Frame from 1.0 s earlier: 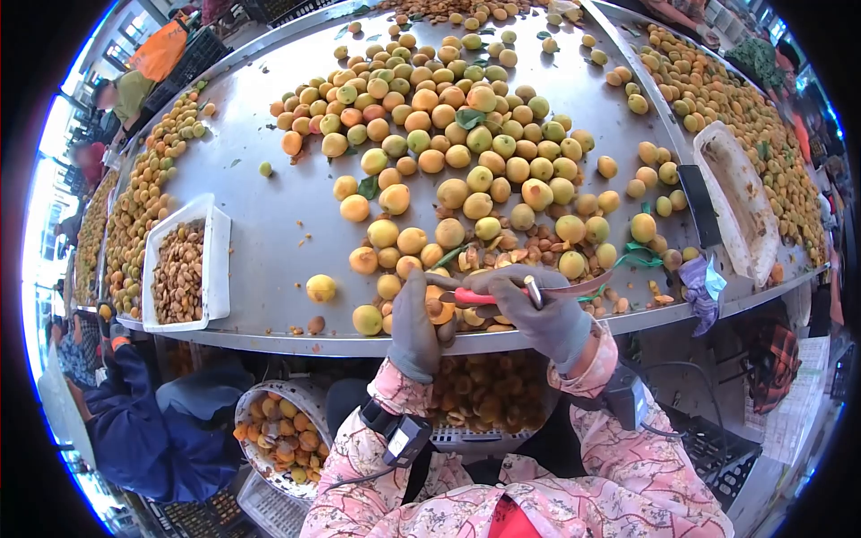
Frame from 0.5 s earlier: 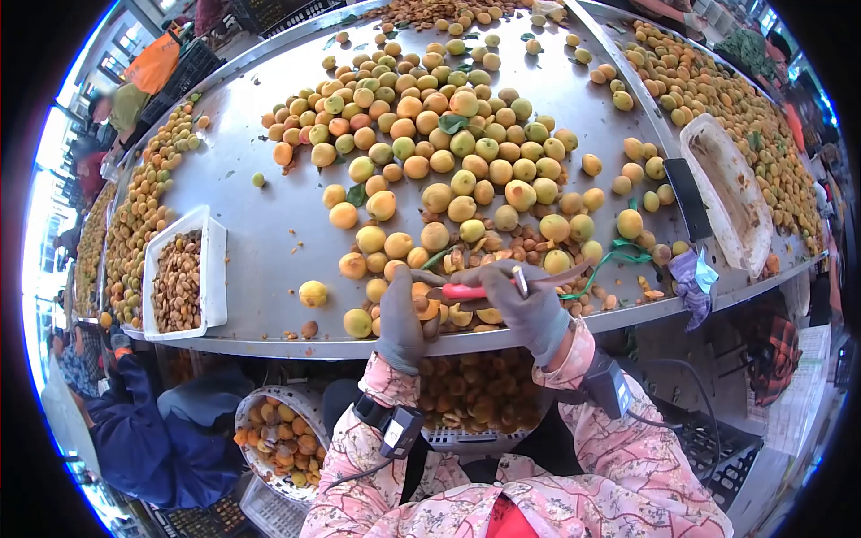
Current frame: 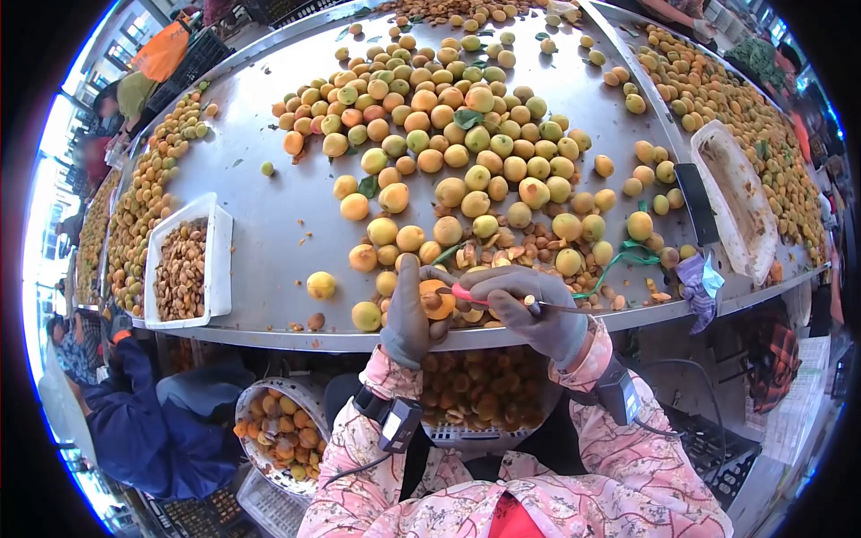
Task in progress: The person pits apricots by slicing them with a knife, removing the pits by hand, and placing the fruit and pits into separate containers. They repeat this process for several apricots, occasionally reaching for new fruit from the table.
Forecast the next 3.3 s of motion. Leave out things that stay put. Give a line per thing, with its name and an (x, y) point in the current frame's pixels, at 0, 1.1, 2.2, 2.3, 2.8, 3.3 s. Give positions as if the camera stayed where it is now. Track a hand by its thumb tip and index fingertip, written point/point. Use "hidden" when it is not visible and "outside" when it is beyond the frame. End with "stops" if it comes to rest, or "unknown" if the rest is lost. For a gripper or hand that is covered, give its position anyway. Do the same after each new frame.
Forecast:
red-handled knife: (495, 301) (510, 288) (462, 302) (460, 301) (516, 297) (567, 292)
orange apricot: (435, 300) (457, 317) hidden hidden (455, 308) hidden
left hand: (426, 274)/(444, 272) (475, 316)/(466, 261) (470, 306)/(472, 291) (471, 308)/(472, 291) (461, 305)/(471, 301) (493, 428)/(492, 390)
right hand: (491, 296)/(478, 290) (515, 270)/(492, 281) (471, 304)/(446, 278) (468, 304)/(451, 280) (485, 273)/(487, 261) (603, 256)/(621, 215)

